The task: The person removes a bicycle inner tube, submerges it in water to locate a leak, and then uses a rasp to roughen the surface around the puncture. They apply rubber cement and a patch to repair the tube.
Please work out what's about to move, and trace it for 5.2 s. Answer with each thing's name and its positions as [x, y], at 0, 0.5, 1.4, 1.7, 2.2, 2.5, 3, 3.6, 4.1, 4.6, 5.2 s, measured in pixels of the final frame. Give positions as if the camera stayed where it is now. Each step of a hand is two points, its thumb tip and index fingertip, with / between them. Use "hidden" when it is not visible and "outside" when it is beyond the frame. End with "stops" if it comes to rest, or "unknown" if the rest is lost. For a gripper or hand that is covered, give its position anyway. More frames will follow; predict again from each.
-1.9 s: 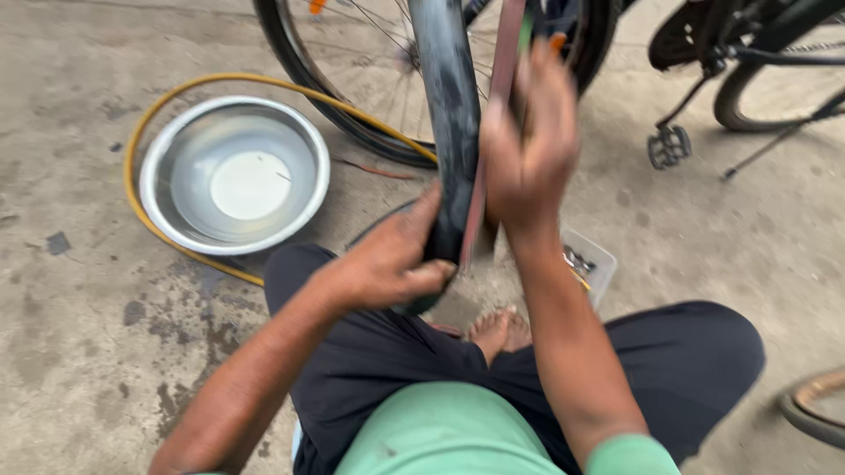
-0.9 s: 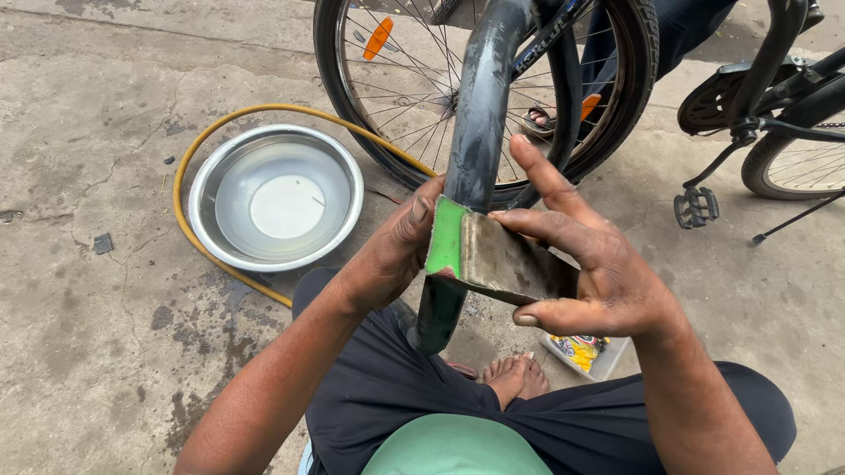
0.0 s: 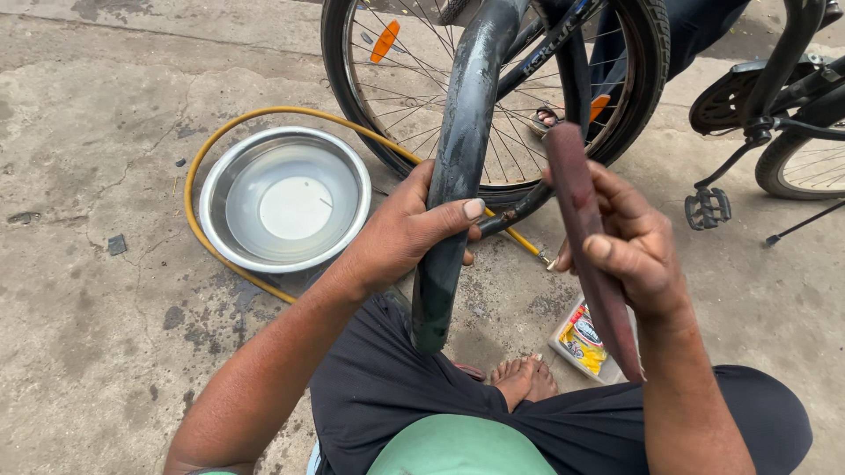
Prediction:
black bicycle inner tube: [458, 165] [466, 287] [509, 192] [513, 163] [537, 204] [528, 190] [560, 153] [541, 197] [547, 191] [535, 174] [553, 212]
sandpaper-covered rasp block: [591, 251] [559, 174] [558, 140] [558, 132] [656, 217] [616, 166] [587, 278] [616, 149] [637, 259] [567, 254] [688, 210]
left hand: [474, 202]/[466, 178] [499, 274]/[511, 238] [498, 273]/[492, 218] [505, 276]/[502, 235] [513, 281]/[513, 240] [510, 280]/[500, 251] [518, 273]/[510, 236] [522, 293]/[505, 257] [523, 282]/[509, 250] [521, 282]/[507, 255] [531, 286]/[516, 260]
right hand: [582, 247]/[573, 168] [594, 74]/[467, 18] unknown

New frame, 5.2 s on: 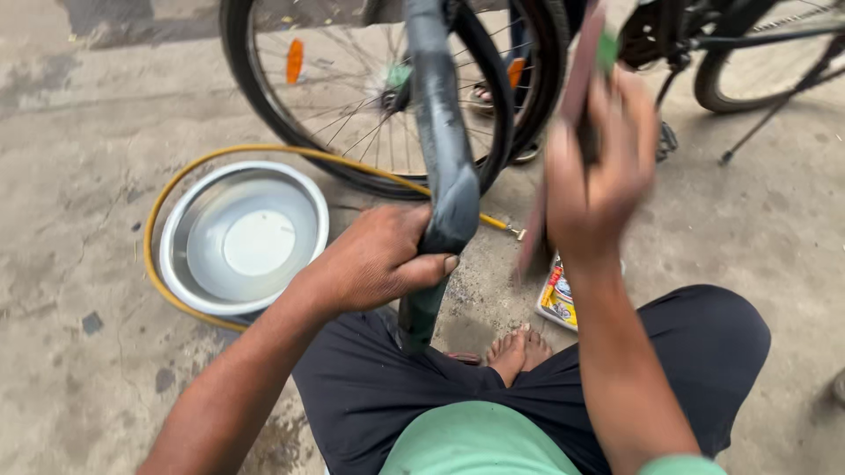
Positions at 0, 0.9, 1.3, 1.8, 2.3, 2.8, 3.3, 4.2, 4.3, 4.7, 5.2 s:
black bicycle inner tube: [452, 178] [437, 132] [415, 129] [423, 160] [419, 175] [438, 146] [423, 163] [425, 162] [428, 173] [373, 163] [368, 194]
sandpaper-covered rasp block: [565, 139] [463, 258] [453, 239] [463, 121] [519, 129] [467, 261] [455, 226] [452, 139] [468, 142] [508, 229] [478, 263]
left hand: [450, 258]/[435, 236] [447, 252]/[430, 220] [445, 260]/[419, 227] [434, 267]/[410, 241] [422, 258]/[400, 235] [428, 258]/[405, 233] [433, 264]/[411, 245] [443, 260]/[419, 244] [444, 260]/[420, 245] [400, 224]/[390, 186] [383, 299]/[382, 230]
right hand: [538, 135]/[562, 86] [476, 148]/[486, 112] [466, 163]/[471, 131] [481, 84]/[489, 55] [493, 115]/[508, 68] [478, 213]/[480, 163] [456, 206]/[460, 164] [459, 124]/[467, 96] [481, 67]/[491, 43] [513, 203]/[499, 178] [477, 226]/[452, 216]

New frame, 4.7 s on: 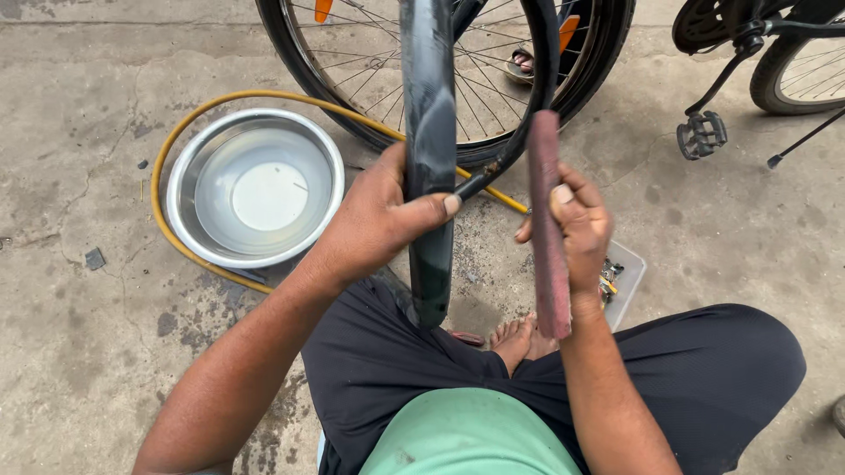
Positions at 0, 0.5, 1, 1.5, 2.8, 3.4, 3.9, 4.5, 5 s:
black bicycle inner tube: [430, 132] [415, 165] [449, 169] [448, 176] [545, 157] [513, 143] [497, 139] [486, 127] [477, 152]
sandpaper-covered rasp block: [548, 224] [507, 255] [496, 346] [451, 362] [522, 287] [607, 104] [606, 177] [517, 204] [525, 136]
left hand: [452, 204]/[440, 160] [417, 279]/[419, 205] [453, 294]/[434, 205] [449, 310]/[434, 205] [504, 277]/[510, 219] [482, 270]/[490, 212] [468, 243]/[468, 179] [484, 247]/[485, 188] [474, 261]/[471, 213]
right hand: [560, 198]/[548, 169] [518, 216]/[490, 201] [508, 402]/[504, 301] [479, 414]/[461, 328] [578, 203]/[608, 154] [631, 47]/[652, 28] [577, 155]/[602, 102] [524, 190]/[547, 155] [542, 46]/[559, 42]

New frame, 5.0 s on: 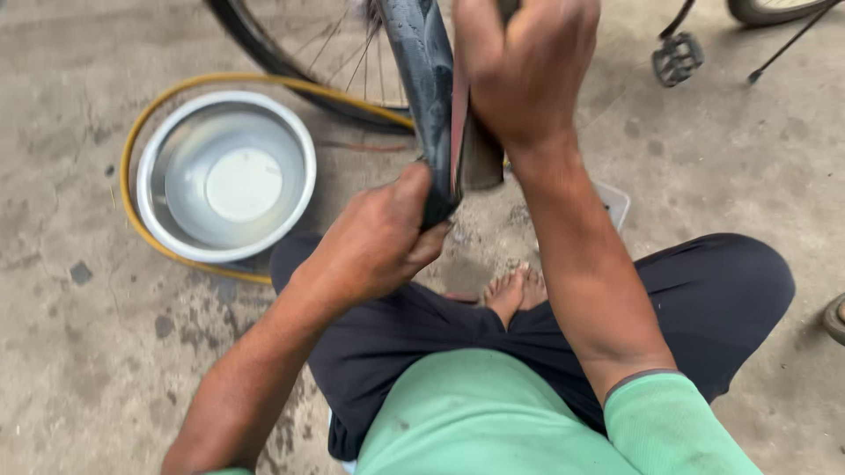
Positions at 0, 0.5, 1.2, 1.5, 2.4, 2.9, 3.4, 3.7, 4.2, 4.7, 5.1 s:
black bicycle inner tube: [434, 119] [439, 119] [435, 112] [433, 107] [513, 121] [534, 147] [334, 254] [285, 140] [335, 141] [313, 162] [327, 134]
sandpaper-covered rasp block: [469, 92] [514, 77] [494, 84] [508, 109] [552, 101] [631, 97] [619, 208] [568, 258] stops
red and yellow rubber cement tube: hidden hidden hidden hidden hidden hidden hidden hidden [561, 241] [614, 111] [480, 236]
left hand: [445, 232]/[436, 184] [436, 236]/[434, 170] [442, 225]/[428, 175] [460, 221]/[451, 170] [500, 243]/[497, 197] [502, 259]/[483, 203] [285, 233]/[281, 196] [319, 252]/[310, 203] [337, 290]/[319, 224] [331, 316]/[270, 242] [376, 342]/[348, 285]
right hand: outside outside outside/[506, 5] [492, 106]/[518, 63] [585, 44]/[593, 15] [690, 52]/[707, 45] [607, 207]/[632, 198] [562, 212]/[574, 204] [552, 217]/[557, 219] [642, 127]/[638, 128] [475, 265]/[462, 238]

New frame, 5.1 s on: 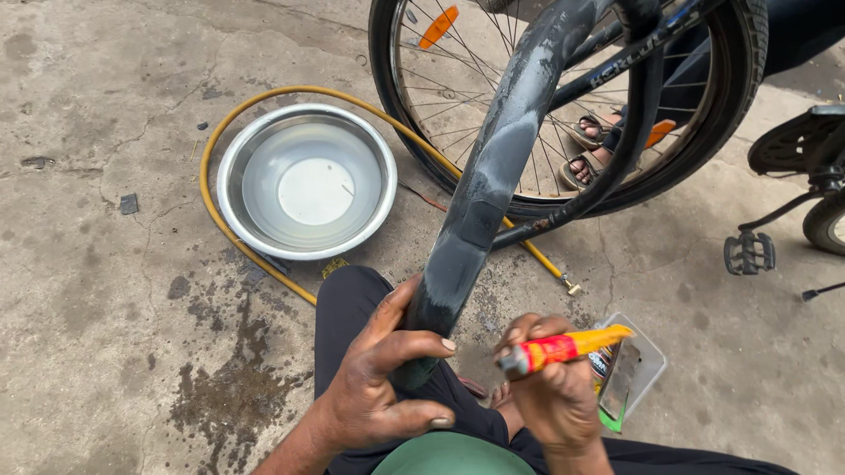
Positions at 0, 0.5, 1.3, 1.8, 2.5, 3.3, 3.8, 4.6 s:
black bicycle inner tube: [482, 205] [495, 218] [579, 241] [575, 241] [578, 240] [499, 246] [489, 250] [490, 250]
red and yellow rubber cement tube: [565, 347] [531, 360] [662, 368] [637, 376] [655, 363] [695, 273] [620, 245] [602, 255]
small black cement tube cap: [511, 362] [466, 360] hidden hidden hidden hidden [447, 400] [451, 402]
left hand: [445, 413]/[443, 347] [474, 380]/[462, 350] [551, 422]/[521, 387] [550, 418]/[525, 381] [551, 423]/[526, 388] [479, 423]/[466, 389] [456, 425]/[452, 390] [456, 428]/[454, 392]
right hand: [554, 374]/[543, 339] [552, 367]/[526, 339] [764, 428]/[674, 352] [692, 433]/[656, 353] [741, 416]/[670, 345] [800, 303]/[703, 263] [720, 253]/[628, 224] [657, 289]/[610, 237]

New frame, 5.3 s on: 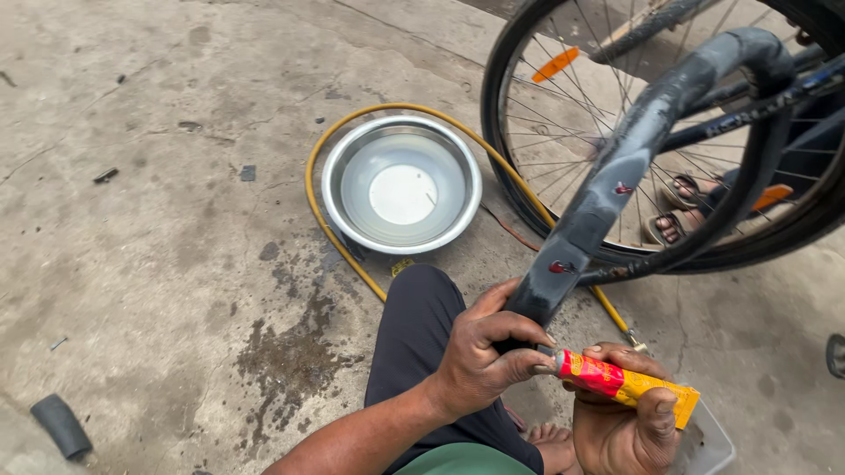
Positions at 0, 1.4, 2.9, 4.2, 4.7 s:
black bicycle inner tube: [588, 222] [629, 257] [628, 258] [549, 294] [552, 293]
red and yellow rubber cement tube: [623, 385] [632, 375] [615, 374] [606, 323] [607, 318]
left hand: [549, 372]/[546, 343] [585, 366]/[586, 308] [574, 377]/[592, 329] [482, 389]/[530, 309] [489, 393]/[534, 309]
right hand: [678, 400]/[624, 363] [615, 350]/[599, 311] [611, 358]/[595, 322] [597, 317]/[589, 273] [598, 331]/[595, 271]

